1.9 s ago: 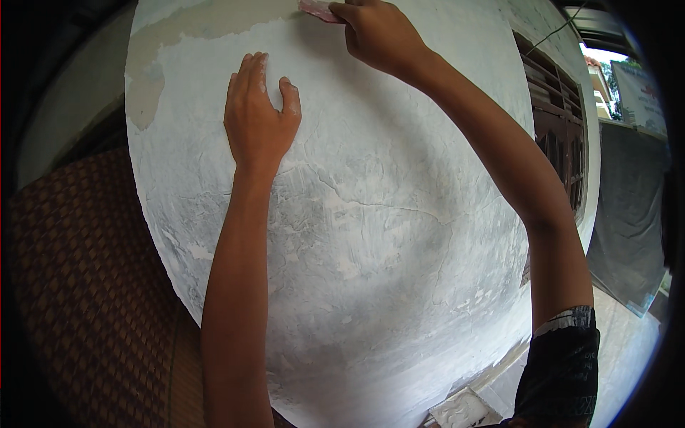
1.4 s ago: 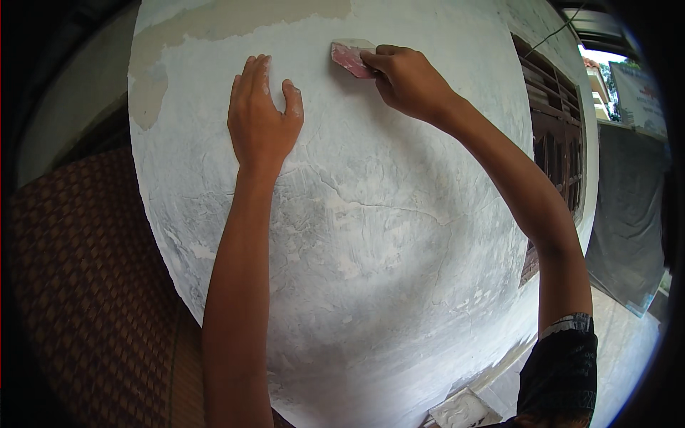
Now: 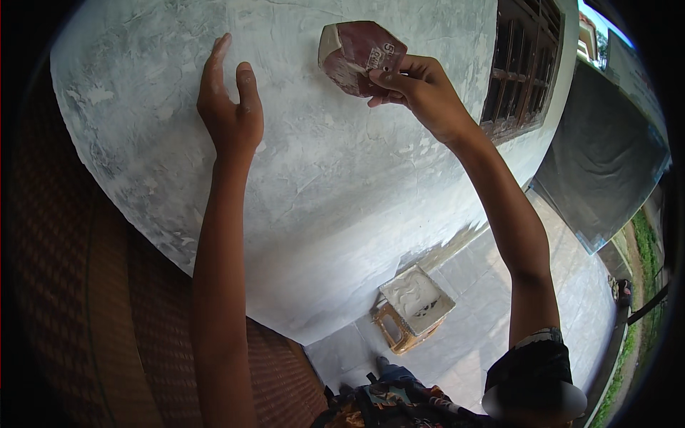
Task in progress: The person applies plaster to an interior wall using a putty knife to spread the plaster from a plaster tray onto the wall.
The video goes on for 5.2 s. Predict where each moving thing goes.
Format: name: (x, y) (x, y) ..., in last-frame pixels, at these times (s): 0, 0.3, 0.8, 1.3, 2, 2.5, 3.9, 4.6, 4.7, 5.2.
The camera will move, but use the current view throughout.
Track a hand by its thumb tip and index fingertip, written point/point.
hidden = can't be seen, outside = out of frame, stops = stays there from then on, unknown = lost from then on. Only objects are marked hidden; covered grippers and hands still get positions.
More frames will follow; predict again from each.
red plastic putty knife: (360, 58) (409, 163) (429, 260) (411, 312) (392, 339) (415, 335) (400, 310) (398, 314) (402, 315) (419, 317)
left hand: (244, 64)/(228, 36) (331, 167)/(321, 137) (392, 250)/(383, 238) (387, 298)/(379, 291) (380, 323)/(372, 316) (387, 323)/(379, 316) unknown
right hand: (369, 71)/(360, 73) (418, 174)/(408, 176) (431, 269)/(427, 269) (413, 318)/(412, 317) (396, 342)/(394, 341) (415, 338)/(414, 339) (401, 313)/(403, 312) (404, 315)/(402, 312) (405, 315)/(403, 312) (423, 314)/(419, 316)

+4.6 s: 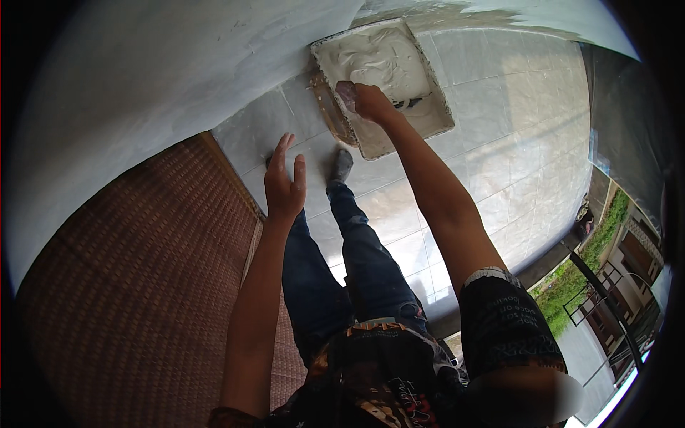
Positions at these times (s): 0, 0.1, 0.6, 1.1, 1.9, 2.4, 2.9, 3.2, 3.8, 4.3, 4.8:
red plastic putty knife: (347, 95) (353, 98) (384, 119) (435, 78) hidden hidden hidden hidden hidden hidden hidden
left hand: (301, 155)/(288, 133) (301, 157)/(288, 134) (301, 157)/(284, 129) (167, 188)/(109, 72) unknown
right hand: (357, 99)/(354, 92) (359, 100)/(357, 92) (392, 119)/(384, 116) (473, 104)/(441, 78) unknown

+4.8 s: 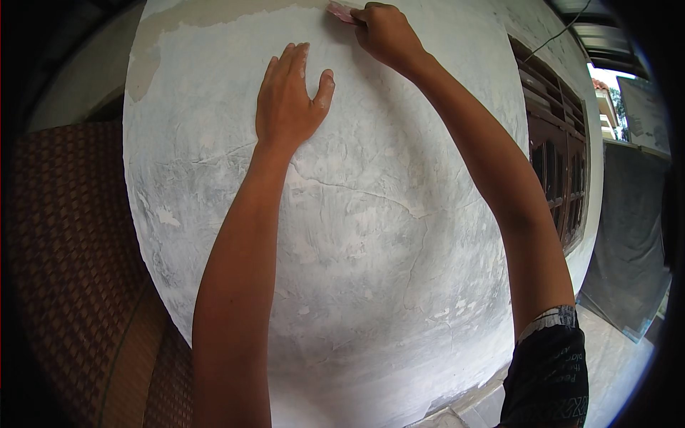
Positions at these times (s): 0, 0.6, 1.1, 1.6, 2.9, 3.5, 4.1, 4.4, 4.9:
right hand: (361, 19)/(363, 23) (363, 8)/(362, 10) (361, 13)/(356, 14) (371, 20)/(370, 20) outside outside outside outside/(351, 0) outside

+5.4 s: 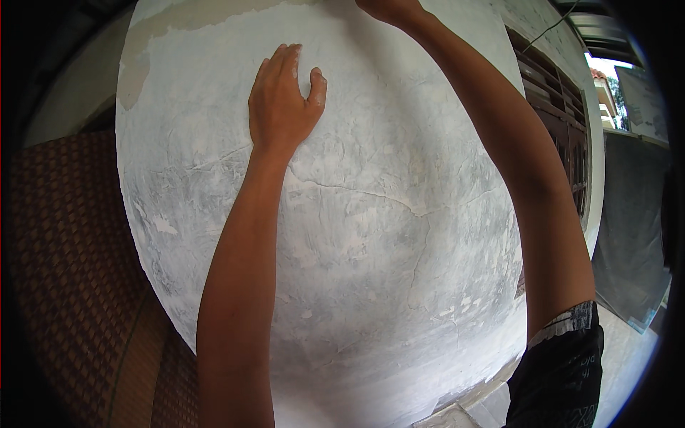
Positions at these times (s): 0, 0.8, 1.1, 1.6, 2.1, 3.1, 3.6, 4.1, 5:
red plastic putty knife: hidden (320, 12) hidden hidden hidden hidden hidden hidden (338, 21)
right hand: outside (349, 15)/(343, 16) outside outside outside outside outside/(341, 0) (346, 2)/(341, 2) (363, 27)/(359, 25)

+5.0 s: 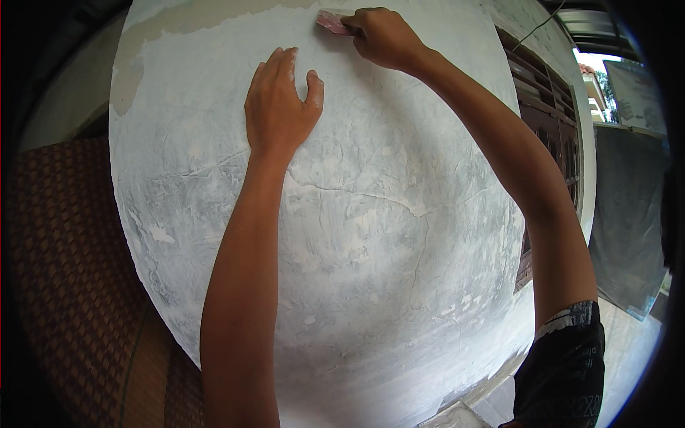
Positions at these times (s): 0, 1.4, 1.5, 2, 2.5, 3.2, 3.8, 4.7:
red plastic putty knife: (335, 22) (338, 3) (319, 15) (345, 14) (351, 10) (315, 17) (350, 2) (347, 21)
right hand: (360, 29)/(355, 27) (349, 1)/(348, 4) (348, 19)/(344, 22) (368, 22)/(366, 24) (369, 20)/(370, 23) (341, 24)/(340, 24) (363, 8)/(357, 9) (371, 27)/(367, 26)

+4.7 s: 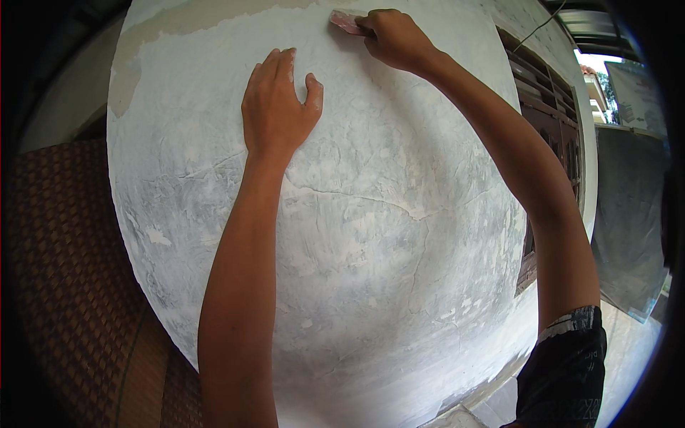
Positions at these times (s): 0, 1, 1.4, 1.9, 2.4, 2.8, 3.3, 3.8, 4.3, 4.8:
red plastic putty knife: (348, 22) (389, 28) (419, 90) (468, 327) (471, 408) outside outside outside outside outside
left hand: (307, 75)/(291, 50) (310, 77)/(297, 49) (312, 89)/(298, 61) (398, 309)/(380, 277) (438, 405)/(430, 392) outside/(423, 427) outside outside outside outside
right hand: (371, 29)/(368, 28) (401, 37)/(392, 38) (435, 93)/(425, 99) (480, 331)/(473, 333) (473, 410)/(468, 413) outside outside outside outside outside

